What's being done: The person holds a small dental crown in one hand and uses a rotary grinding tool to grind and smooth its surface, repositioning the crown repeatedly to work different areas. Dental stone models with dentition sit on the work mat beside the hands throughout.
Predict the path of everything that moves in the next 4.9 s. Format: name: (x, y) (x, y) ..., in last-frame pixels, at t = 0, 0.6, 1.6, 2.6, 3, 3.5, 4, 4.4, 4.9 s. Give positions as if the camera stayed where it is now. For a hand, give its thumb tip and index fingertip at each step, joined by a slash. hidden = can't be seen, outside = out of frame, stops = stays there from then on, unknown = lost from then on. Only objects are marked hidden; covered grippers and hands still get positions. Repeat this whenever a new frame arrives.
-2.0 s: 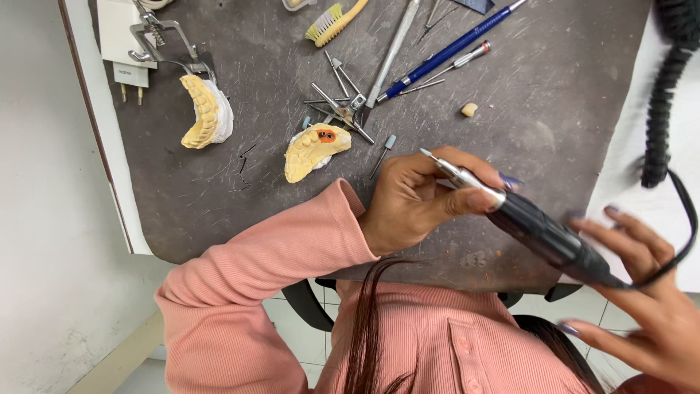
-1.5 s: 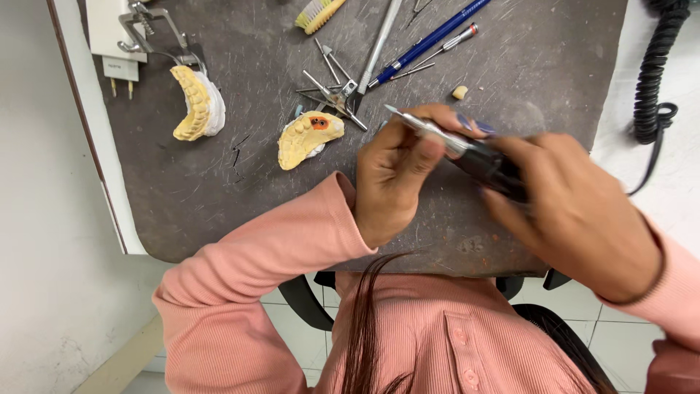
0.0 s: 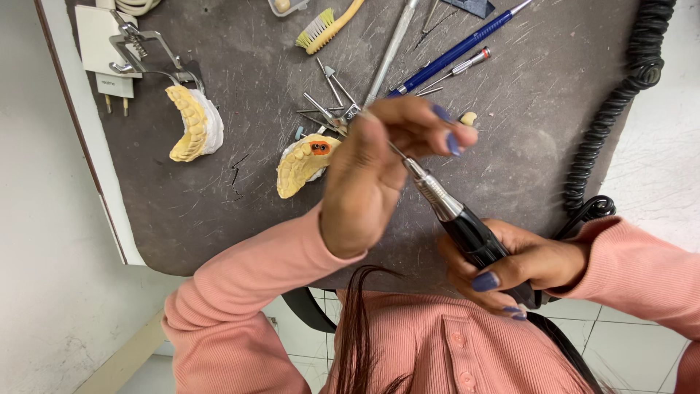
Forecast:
black and silver rotary handpiece: (472, 235) (482, 264) (484, 245) (475, 251) (480, 246) (485, 235) (501, 223) (489, 185) (519, 245)
bur with light blue cylindrical head: hidden hidden hidden (402, 148) (416, 152) (436, 150) (436, 119) (379, 91) (399, 113)
thin metal bur with small pale tip: (392, 146) hidden (415, 112) stops
left hand: (362, 119)/(426, 121) (414, 123)/(425, 79) (402, 152)/(449, 105) (389, 123)/(370, 107) (407, 148)/(395, 121) (423, 146)/(423, 118) (488, 241)/(504, 200) (472, 193)/(473, 151) (479, 234)/(458, 126)
right hand: (487, 279)/(483, 272) (489, 316)/(496, 305) (487, 297)/(496, 288) (477, 301)/(488, 291) (481, 297)/(493, 289) (488, 286)/(494, 282) (509, 269)/(504, 265) (489, 223)/(490, 191) (459, 271)/(456, 229)

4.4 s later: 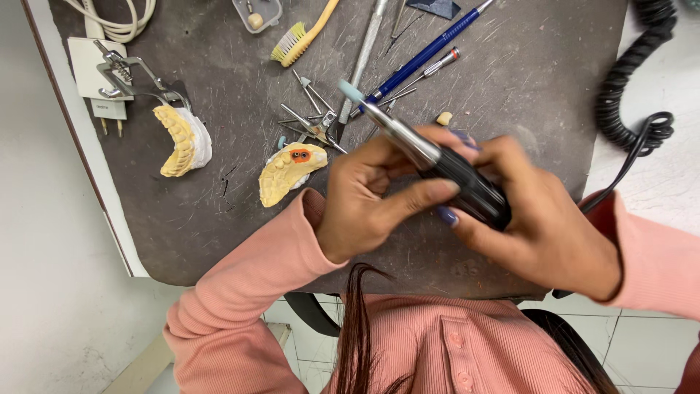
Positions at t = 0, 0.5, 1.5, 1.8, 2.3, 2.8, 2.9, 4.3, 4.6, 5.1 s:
black and silver rotary handpiece: (459, 178) (477, 235) (620, 185) (652, 122) (596, 142) (575, 224) (577, 228) (591, 219) (600, 216) (569, 220)
small ivory dental crown: (444, 118) (444, 118) (447, 116) (451, 131) (457, 157) (468, 217) (469, 220) (463, 202) (467, 200) (472, 197)
bur with light blue cylindrical head: (353, 93) (370, 113) (471, 152) (513, 54) (491, 24) (475, 154) (468, 167) (504, 132) (519, 135) (477, 125)
left hand: (436, 187)/(436, 145) (438, 227)/(411, 121) (443, 136)/(447, 106) (445, 143)/(464, 117) (460, 164)/(465, 132) (458, 213)/(437, 139) (458, 214)/(438, 140) (461, 203)/(471, 189) (463, 202)/(472, 190) (460, 194)/(448, 134)
right hand: (467, 217)/(466, 185) (440, 267)/(434, 225) (582, 188)/(592, 155) (619, 119)/(611, 90) (514, 135)/(537, 102) (512, 228)/(532, 219) (509, 229)/(537, 225) (519, 233)/(546, 208) (511, 228)/(519, 218) (528, 229)/(525, 212)

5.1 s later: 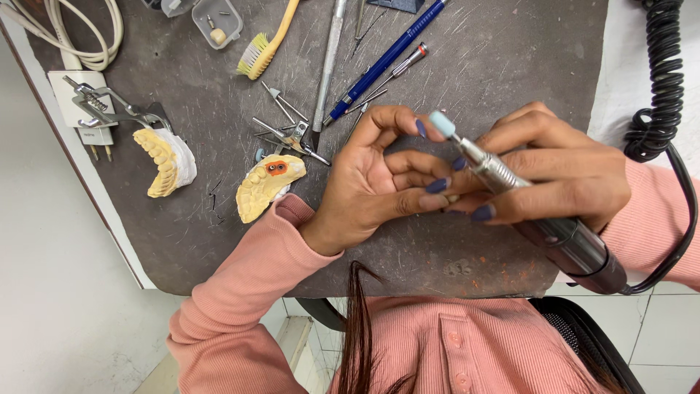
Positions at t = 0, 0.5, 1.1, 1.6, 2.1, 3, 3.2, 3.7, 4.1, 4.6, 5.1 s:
black and silver rotary handpiece: (545, 222) (552, 219) (552, 226) (554, 226) (550, 227) (567, 217) (580, 188) (577, 149) (576, 156) (559, 199) (558, 197)
small ivory dental crown: (452, 198) (445, 213) (445, 218) (448, 219) (446, 221) (439, 218) (435, 215) (425, 209) (421, 211) stops
bur with light blue cylindrical head: (444, 126) (447, 139) (439, 151) (444, 158) (434, 160) (454, 134) (448, 93) (429, 95) (432, 92) (441, 112) (444, 108)
left hand: (430, 201)/(413, 139) (431, 216)/(411, 158) (432, 222)/(412, 163) (432, 221)/(414, 164) (433, 222)/(410, 168) (427, 218)/(412, 157) (422, 215)/(405, 152) (413, 209)/(389, 150) (412, 211)/(386, 154) (410, 211)/(388, 155) (409, 203)/(392, 153)
right hand: (504, 232)/(498, 216) (492, 241)/(469, 224) (493, 241)/(485, 225) (501, 242)/(498, 227) (497, 242)/(485, 225) (502, 255)/(502, 197) (493, 204)/(498, 165) (497, 135)/(488, 103) (492, 149)/(481, 120) (499, 214)/(491, 199) (491, 213)/(490, 199)

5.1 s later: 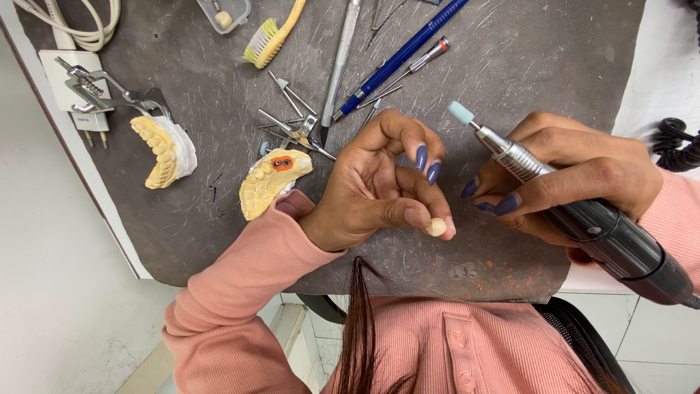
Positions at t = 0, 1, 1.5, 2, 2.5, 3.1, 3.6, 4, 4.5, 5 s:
black and silver rotary handpiece: (580, 216) (581, 217) (597, 232) (584, 241) (584, 233) (583, 226) (579, 220) (575, 217) (570, 220) (570, 221)
small ivory dental crown: (436, 227) (436, 217) (445, 207) (451, 202) (449, 205) (448, 200) (446, 185) (445, 183) (449, 191) (453, 199)
bur with light blue cylindrical head: (463, 114) (470, 118) (535, 140) (502, 167) (507, 147) (504, 130) (499, 115) (492, 104) (482, 110) (478, 109)
left hand: (423, 215)/(408, 161) (425, 200)/(410, 157) (433, 193)/(416, 149) (435, 193)/(420, 151) (436, 196)/(418, 150) (435, 188)/(420, 148) (433, 173)/(419, 143) (430, 174)/(416, 142) (445, 198)/(428, 154) (439, 187)/(424, 156)
right hand: (506, 226)/(508, 213) (518, 232)/(509, 219) (532, 240)/(511, 213) (529, 248)/(514, 236) (530, 245)/(527, 240) (520, 234)/(519, 227) (507, 222)/(513, 215) (505, 221)/(507, 205) (492, 220)/(502, 210) (494, 217)/(500, 212)

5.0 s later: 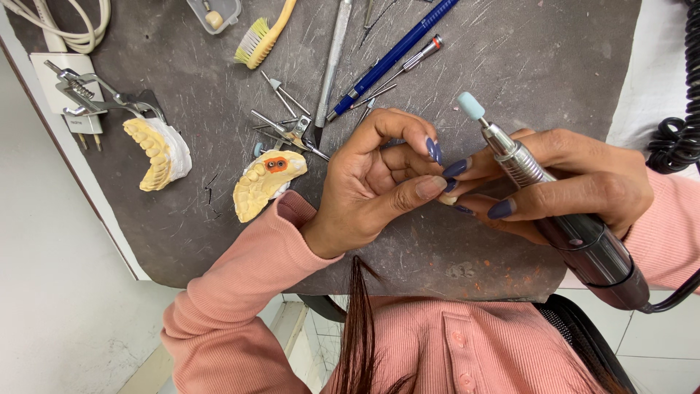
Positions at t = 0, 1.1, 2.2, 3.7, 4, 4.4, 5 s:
black and silver rotary handpiece: (567, 221) (562, 217) (562, 219) (572, 209) (576, 217) (579, 230) (593, 222)
bur with light blue cylindrical head: (472, 107) (461, 106) (461, 111) (477, 90) (492, 105) (509, 135) (460, 132)
left hand: (433, 188)/(417, 156) (439, 204)/(416, 170) (433, 215)/(423, 179) (439, 200)/(419, 153) (438, 206)/(417, 151) (439, 211)/(415, 154) (429, 200)/(383, 145)
right hand: (490, 218)/(495, 213) (485, 228)/(481, 214) (491, 226)/(484, 213) (491, 210)/(508, 186) (503, 219)/(510, 208) (504, 231)/(525, 236) (516, 259)/(505, 186)

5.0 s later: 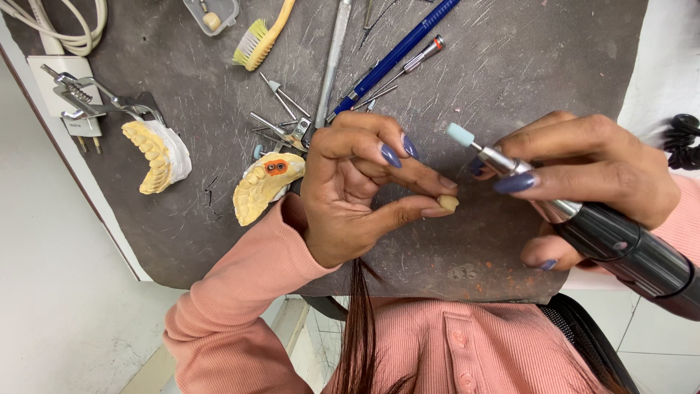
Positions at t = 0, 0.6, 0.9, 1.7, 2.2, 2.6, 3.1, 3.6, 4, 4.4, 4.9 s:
black and silver rotary handpiece: (599, 230) (645, 236) (632, 244) (600, 244) (572, 235) (573, 239) (574, 235) (577, 240) (605, 221) (611, 234) (606, 251)
small ivory dental crown: (448, 202) (448, 194) (450, 195) (450, 196) (452, 199) (456, 202) (456, 200) (457, 208) (446, 198) (452, 190) (455, 189)
bur with light blue cylindrical head: (463, 137) (499, 180) (480, 192) (452, 182) (469, 143) (462, 149) (461, 143) (462, 153) (465, 146) (479, 153) (471, 178)
left hand: (432, 205)/(384, 152) (435, 201)/(378, 135) (437, 203)/(382, 138) (434, 199)/(385, 141) (434, 200)/(392, 142) (436, 203)/(398, 147) (437, 203)/(402, 143) (438, 208)/(411, 146) (434, 202)/(402, 139) (436, 195)/(407, 151) (445, 198)/(414, 158)
right hand: (520, 265)/(509, 193) (541, 239)/(565, 219) (533, 239)/(540, 218) (518, 247)/(533, 219) (503, 243)/(494, 223) (511, 241)/(499, 226) (506, 237)/(495, 217) (508, 245)/(498, 225) (512, 203)/(523, 178) (510, 225)/(501, 193) (519, 247)/(530, 211)

